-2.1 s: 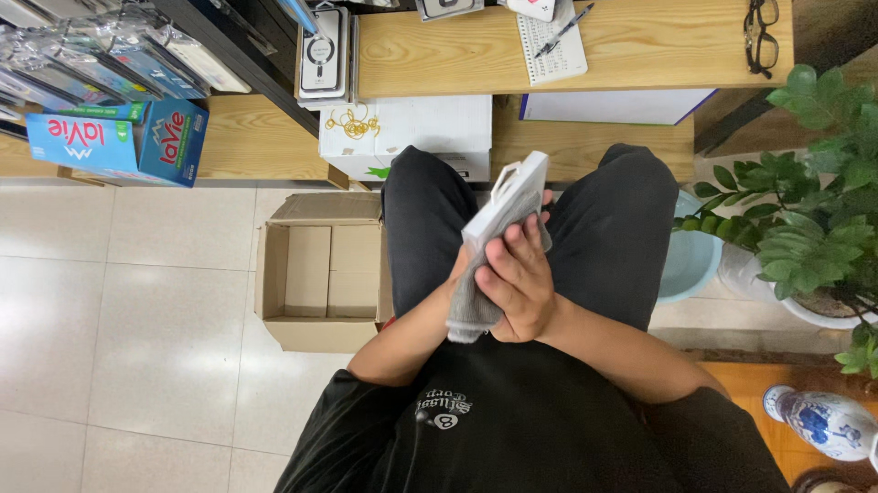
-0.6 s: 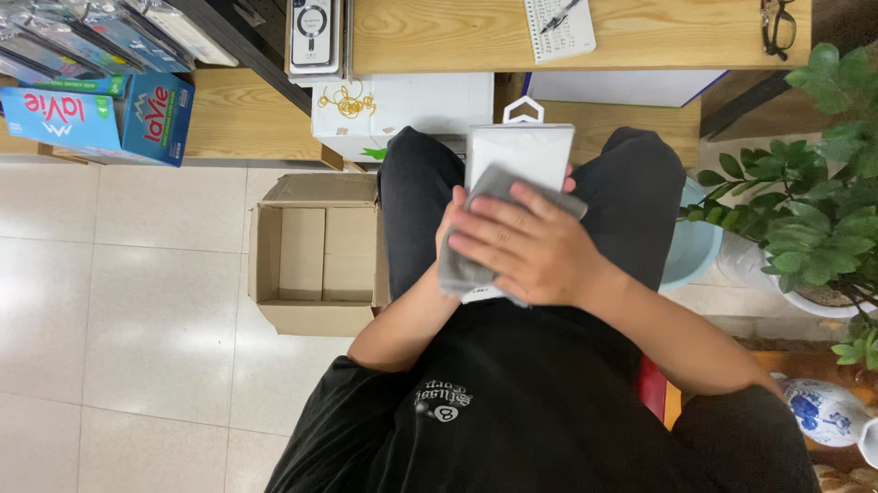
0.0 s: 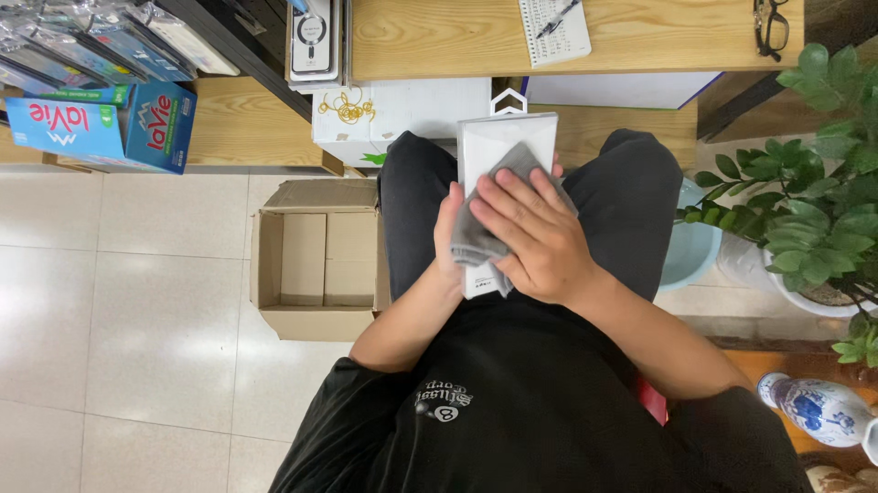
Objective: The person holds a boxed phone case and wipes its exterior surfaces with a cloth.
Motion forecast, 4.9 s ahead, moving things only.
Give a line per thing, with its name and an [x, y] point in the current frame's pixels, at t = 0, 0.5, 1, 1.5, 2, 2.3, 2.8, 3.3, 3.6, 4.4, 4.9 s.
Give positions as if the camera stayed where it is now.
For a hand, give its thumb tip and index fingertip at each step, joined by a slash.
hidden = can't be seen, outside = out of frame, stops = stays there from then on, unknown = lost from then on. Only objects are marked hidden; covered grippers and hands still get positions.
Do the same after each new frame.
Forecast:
boxed phone case: [505, 199] [502, 222] [450, 180] [454, 172] [456, 168] [460, 175] [445, 174] [426, 171] [447, 162] [451, 166] [435, 168]
gray cloth: [505, 216] [516, 190] [482, 237] [499, 229] [487, 226] [497, 227] [515, 227] [536, 216] [490, 241] [503, 240] [488, 258]
left hand: [436, 166]/[509, 140] [443, 207]/[508, 192] [395, 173]/[445, 116] [404, 144]/[461, 134] [419, 133]/[457, 136] [420, 146]/[477, 140] [378, 140]/[450, 133] [355, 146]/[415, 126] [381, 156]/[429, 126] [380, 160]/[434, 109] [370, 173]/[429, 112]
right hand: [487, 273]/[462, 217] [499, 230]/[494, 178] [484, 256]/[475, 223] [511, 241]/[500, 223] [501, 248]/[476, 231] [501, 246]/[476, 239] [531, 237]/[510, 226] [547, 219]/[535, 207] [502, 233]/[497, 226] [515, 225]/[507, 225] [494, 249]/[483, 250]

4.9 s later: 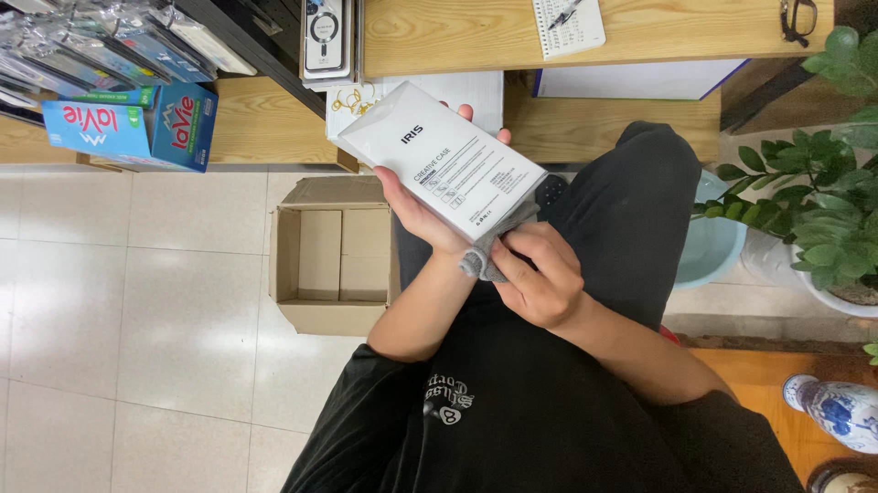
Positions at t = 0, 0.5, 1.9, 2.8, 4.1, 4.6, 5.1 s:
boxed phone case: [443, 162] [451, 163] [408, 134] [441, 162] [490, 206] [492, 208] [441, 163]
gray cloth: [494, 251] [568, 207] [497, 239] [513, 222] [484, 167] [498, 186] [497, 271]
left hand: [378, 166]/[437, 105] [388, 167]/[443, 99] [365, 142]/[364, 101] [398, 166]/[409, 128] [494, 199]/[434, 108] [499, 204]/[432, 114] [450, 158]/[379, 98]
right hand: [499, 242]/[489, 243] [578, 201]/[575, 192] [500, 250]/[493, 221] [512, 218]/[513, 181] [500, 190]/[491, 168] [509, 199]/[493, 182] [526, 263]/[498, 253]

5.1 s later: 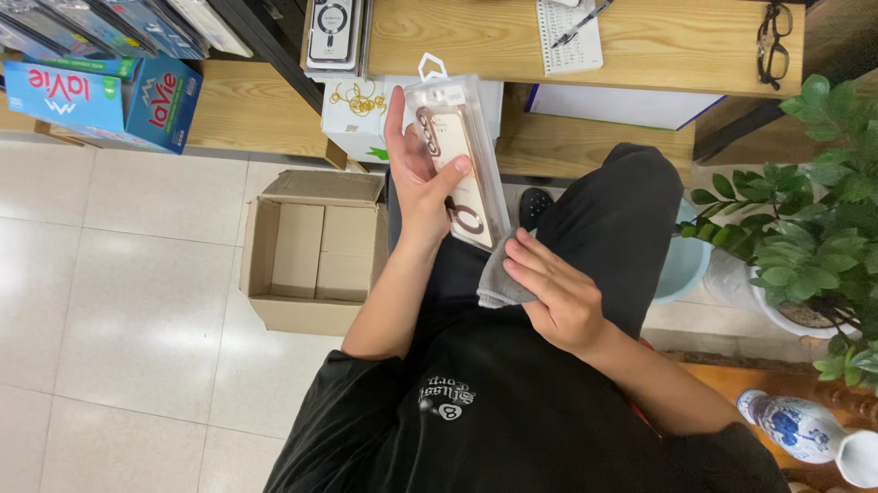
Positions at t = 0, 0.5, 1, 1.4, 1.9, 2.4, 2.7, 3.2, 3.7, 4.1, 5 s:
boxed phone case: [458, 164] [507, 213] [461, 156] [479, 167] [519, 210] [523, 219] [531, 218] [531, 217] [514, 210] [494, 205] [496, 200]
gray cloth: [505, 274] [532, 177] [527, 264] [551, 258] [580, 223] [556, 233] [543, 262] [531, 277] [538, 276] [526, 278] [516, 289]
left hand: [470, 160]/[400, 95] [518, 206]/[452, 124] [478, 155]/[392, 99] [475, 171]/[443, 140] [513, 228]/[509, 199] [513, 246]/[517, 217] [521, 243]/[527, 218] [525, 237]/[530, 218] [517, 231]/[532, 217] [515, 231]/[528, 220] [518, 223]/[523, 216]
right hand: [533, 268]/[509, 257] [552, 190]/[539, 167] [546, 265]/[527, 248] [559, 248]/[553, 227] [614, 229]/[599, 211] [580, 233]/[550, 221] [573, 263]/[542, 245] [564, 268]/[531, 255] [567, 273]/[531, 262] [551, 281]/[528, 261] [536, 290]/[512, 273]

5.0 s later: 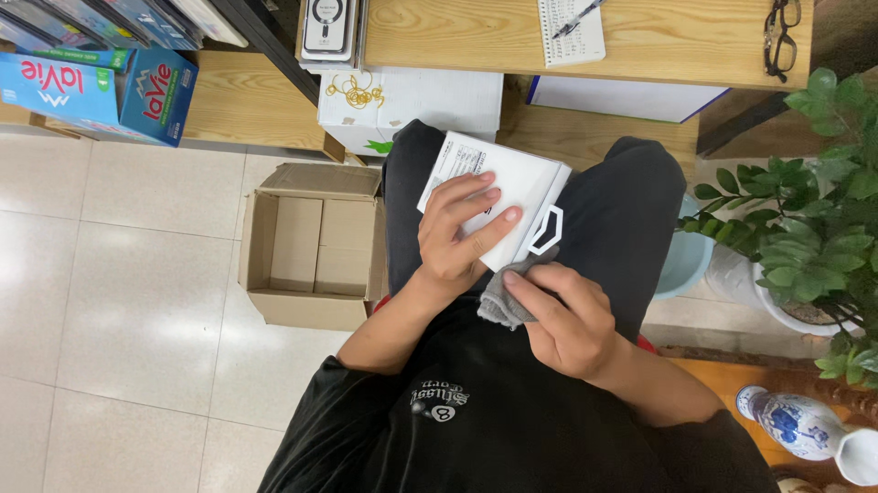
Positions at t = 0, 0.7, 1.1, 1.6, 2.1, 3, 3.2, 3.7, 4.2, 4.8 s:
boxed phone case: [494, 199] [519, 218] [503, 204] [485, 208] [490, 216] [498, 220] [518, 231] [489, 277] [488, 282] [492, 290]
gray cloth: [513, 290] [568, 232] [574, 252] [593, 246] [577, 264] [569, 254] [605, 219] [546, 220] stops
left hand: [516, 223]/[522, 215] [518, 245]/[522, 226] [500, 228]/[511, 206] [491, 230]/[521, 217] [501, 224]/[534, 226] [503, 228]/[532, 219] [502, 238]/[518, 215] [502, 271]/[501, 258] [503, 280]/[496, 272] [509, 293]/[504, 282]
right hand: [534, 291]/[509, 273] [596, 227]/[571, 204] [580, 219]/[566, 203] [588, 219]/[570, 212] [592, 233]/[553, 235] [591, 222]/[558, 234] [612, 188]/[589, 182] [587, 222]/[557, 205] [539, 224]/[543, 204] [528, 224]/[526, 205]

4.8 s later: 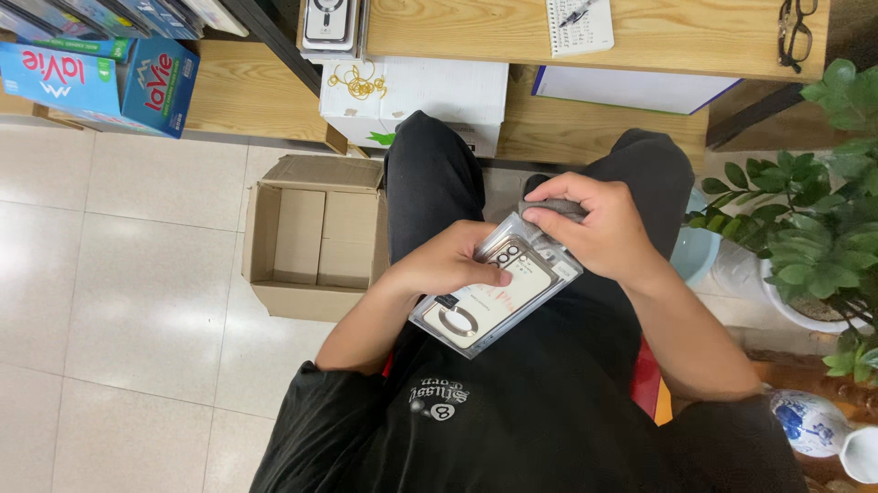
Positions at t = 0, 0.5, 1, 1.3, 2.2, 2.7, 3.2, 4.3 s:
boxed phone case: [495, 282] [494, 277] [485, 271] [504, 282] [503, 225] [499, 196] [511, 233] [477, 201]
gray cloth: [556, 212] [563, 214] [565, 216] [559, 205] [514, 205] [488, 239] [513, 171] [615, 219]
left hand: [512, 286]/[507, 274] [509, 274]/[506, 261] [505, 264]/[502, 248] [513, 264]/[526, 242] [448, 195]/[502, 188] [439, 182]/[503, 168] [436, 173]/[522, 151] [419, 182]/[500, 149]
right hand: [533, 216]/[531, 196] [547, 225]/[537, 173] [549, 220]/[536, 176] [545, 208]/[539, 174] [489, 267]/[487, 203] [450, 312]/[453, 235] [465, 264]/[467, 173] [625, 237]/[637, 187]

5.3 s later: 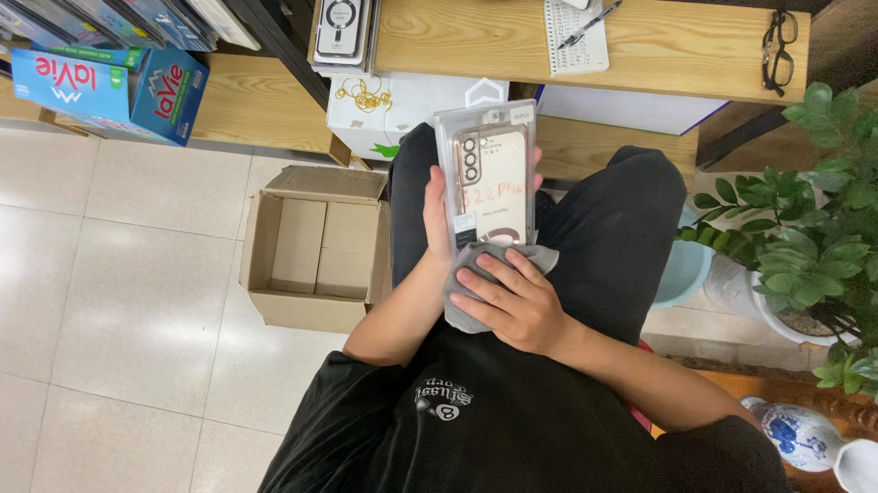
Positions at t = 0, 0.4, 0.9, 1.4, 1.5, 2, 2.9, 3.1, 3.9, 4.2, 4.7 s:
boxed phone case: [488, 188] [483, 195] [492, 187] [482, 166] [483, 168] [470, 174] [489, 175] [476, 168] [462, 172] [492, 195] [509, 209]
gray cloth: [491, 283] [601, 201] [533, 209] [531, 251] [534, 251] [542, 238] [486, 216] [481, 239] [503, 296] [612, 221] [506, 223]
left hand: [426, 164]/[510, 141] [422, 165]/[496, 148] [440, 169]/[471, 137] [433, 149]/[458, 115] [432, 155]/[465, 123] [434, 157]/[475, 117] [472, 163]/[465, 114] [459, 149]/[453, 103] [411, 132]/[482, 117] [444, 153]/[519, 143] [455, 169]/[519, 161]
right hand: [484, 306]/[452, 299] [608, 231]/[617, 173] [545, 219]/[544, 176] [537, 258]/[535, 225] [541, 256]/[539, 224] [555, 247]/[546, 209] [488, 231]/[490, 190] [483, 258]/[479, 220] [514, 311]/[495, 291] [624, 245]/[617, 197] [487, 272]/[452, 222]

